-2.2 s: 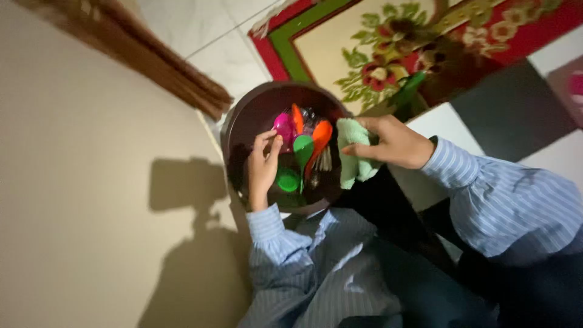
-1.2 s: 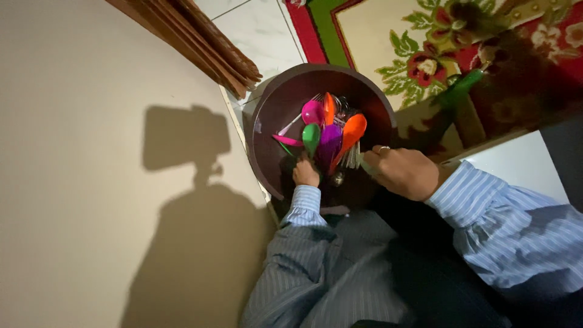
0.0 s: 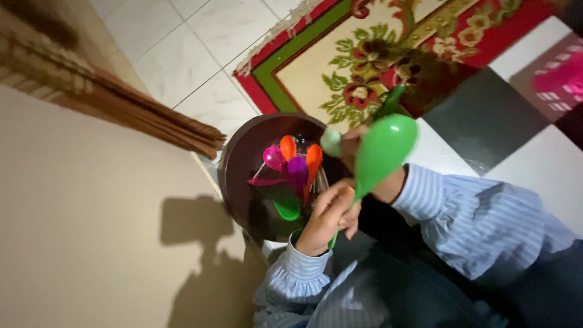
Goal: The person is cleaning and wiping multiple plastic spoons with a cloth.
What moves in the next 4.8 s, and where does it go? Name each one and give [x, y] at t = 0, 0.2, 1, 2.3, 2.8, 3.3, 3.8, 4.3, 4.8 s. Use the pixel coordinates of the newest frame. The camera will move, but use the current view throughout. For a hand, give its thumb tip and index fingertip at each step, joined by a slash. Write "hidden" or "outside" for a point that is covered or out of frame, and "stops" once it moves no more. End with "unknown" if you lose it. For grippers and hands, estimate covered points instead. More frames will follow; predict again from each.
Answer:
green plastic rice spoon: [369, 173] [357, 168] [508, 227] outside outside outside outside outside outside
pale green cloth: [332, 142] [369, 186] [571, 233] outside outside outside outside outside outside
left hand: [352, 194]/[363, 201] [345, 183]/[361, 183] [504, 234]/[500, 251] [582, 231]/outside [581, 220]/[578, 235] outside/[565, 234] outside outside/[577, 235] [581, 210]/[568, 233]
right hand: [358, 144]/[356, 136] [386, 158]/[379, 150] [578, 238]/outside outside [568, 254]/outside [581, 262]/outside outside outside [570, 266]/outside

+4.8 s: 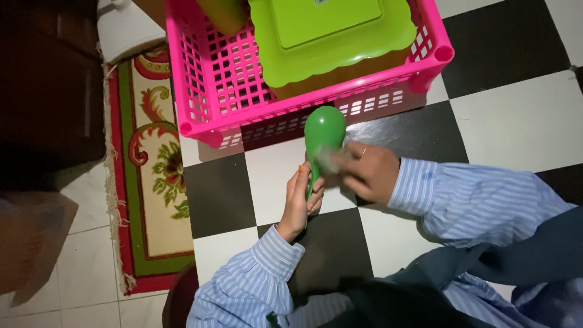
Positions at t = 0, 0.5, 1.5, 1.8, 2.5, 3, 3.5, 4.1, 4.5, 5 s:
green plastic rice spoon: [319, 150] [320, 153] [330, 162] [328, 157] [323, 153] [339, 153] [343, 154] [327, 157] [330, 150] [331, 158]
pale green cloth: [328, 159] [324, 178] [347, 135] [326, 169] [330, 171] [359, 113] [379, 116] [344, 135] [334, 167] [346, 139]
left hand: [298, 167]/[322, 171] [297, 166]/[324, 169] [313, 173]/[336, 174] [309, 171]/[331, 170] [317, 171]/[329, 173] [334, 181]/[335, 157] [343, 188]/[341, 169] [336, 181]/[327, 159] stops
right hand: [349, 181]/[330, 158] [339, 191]/[318, 178] [356, 157]/[349, 124] [344, 187]/[325, 164] [351, 185]/[328, 167] [359, 148]/[352, 121] [353, 142]/[370, 112] [349, 159]/[347, 137] [348, 190]/[336, 172] [349, 165]/[347, 143]

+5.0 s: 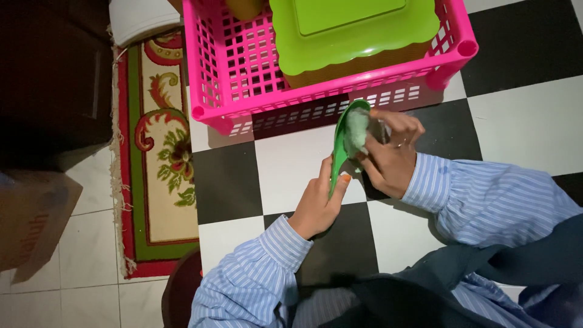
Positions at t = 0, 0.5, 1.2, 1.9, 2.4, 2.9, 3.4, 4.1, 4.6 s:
pale green cloth: [356, 130] [375, 124] [362, 128] [356, 124] [350, 158] [358, 133] [358, 125] [356, 125] [360, 145]
left hand: [346, 176]/[337, 151] [349, 179]/[340, 153] [348, 178]/[339, 147] [347, 179]/[342, 152] [347, 184]/[342, 149] [347, 178]/[337, 145] [351, 182]/[344, 151] [348, 180]/[340, 148] [351, 188]/[342, 150]
right hand: [358, 156]/[357, 134] [370, 148]/[369, 134] [353, 166]/[359, 138] [354, 168]/[356, 127] [353, 173]/[347, 163] [363, 164]/[347, 155] [354, 167]/[355, 130] [351, 164]/[353, 123] [357, 179]/[345, 158]

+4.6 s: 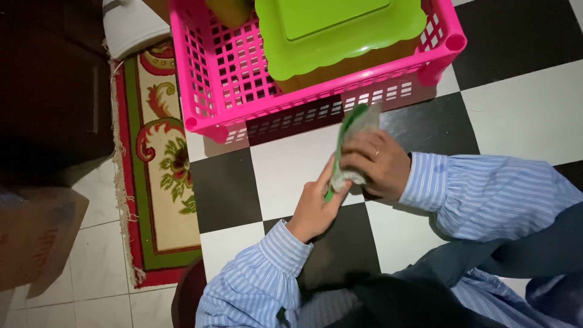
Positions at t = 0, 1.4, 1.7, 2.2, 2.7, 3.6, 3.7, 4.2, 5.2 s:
green plastic rice spoon: [339, 149] [332, 148] [331, 148] [331, 149] [341, 152] [334, 152] [343, 153] [335, 152] [353, 163]
pale green cloth: [355, 146] [349, 145] [350, 141] [346, 138] [356, 149] [347, 137] [356, 153] [349, 138] [358, 152]
left hand: [349, 189]/[338, 151] [345, 182]/[330, 147] [343, 180]/[328, 145] [346, 183]/[329, 147] [345, 188]/[337, 147] [347, 183]/[331, 147] [347, 185]/[334, 149] [347, 184]/[333, 148] [339, 186]/[344, 157]
right hand: [355, 180]/[341, 160] [356, 176]/[339, 143] [355, 172]/[342, 153] [344, 168]/[341, 129] [366, 179]/[347, 165] [351, 165]/[345, 134] [361, 169]/[354, 159] [353, 164]/[348, 128] [351, 170]/[347, 143]

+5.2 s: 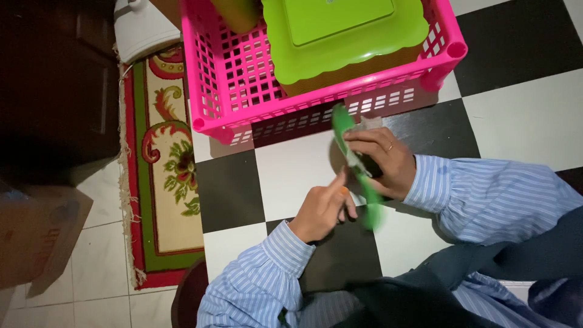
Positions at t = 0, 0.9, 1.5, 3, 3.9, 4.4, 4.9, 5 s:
green plastic rice spoon: [355, 164] [366, 157] [351, 156] [342, 174] [334, 183] [329, 180] [337, 182] [336, 183]
pale green cloth: [361, 153] [375, 180] [376, 164] [351, 153] [347, 161] [339, 173] [342, 171] [343, 169]
left hand: [342, 187]/[347, 158] [370, 206]/[340, 153] [357, 196]/[352, 183] [346, 204]/[344, 179] [330, 204]/[345, 169] [328, 200]/[343, 166] [341, 198]/[347, 163] [342, 195]/[346, 164]
right hand: [354, 171]/[349, 144] [359, 174]/[359, 161] [361, 165]/[365, 139] [370, 155]/[342, 144] [367, 164]/[344, 156] [362, 177]/[337, 179] [370, 170]/[336, 170] [368, 170]/[335, 170]

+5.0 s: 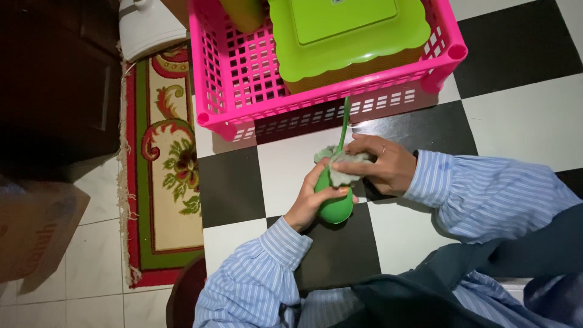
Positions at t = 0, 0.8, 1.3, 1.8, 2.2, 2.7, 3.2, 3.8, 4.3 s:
green plastic rice spoon: [336, 178] [339, 157] [343, 159] [345, 159] [347, 168] [324, 135] [245, 86] [231, 95] hidden
pale green cloth: [343, 166] [357, 147] [363, 141] [363, 140] [371, 132] [359, 162] [300, 126] [289, 155] [185, 279]
left hand: [342, 191]/[345, 162] [348, 183]/[342, 153] [350, 184]/[344, 153] [350, 186]/[344, 156] [344, 186]/[350, 159] [338, 175]/[340, 157] [255, 126]/[244, 102] [258, 185]/[258, 156] [171, 321]/[172, 297]
right hand: [367, 168]/[336, 166] [371, 160]/[347, 135] [372, 153]/[357, 121] [374, 146]/[356, 121] [378, 132]/[372, 116] [354, 154]/[354, 159] [277, 95]/[277, 114] [285, 155]/[276, 146] [195, 278]/[165, 262]

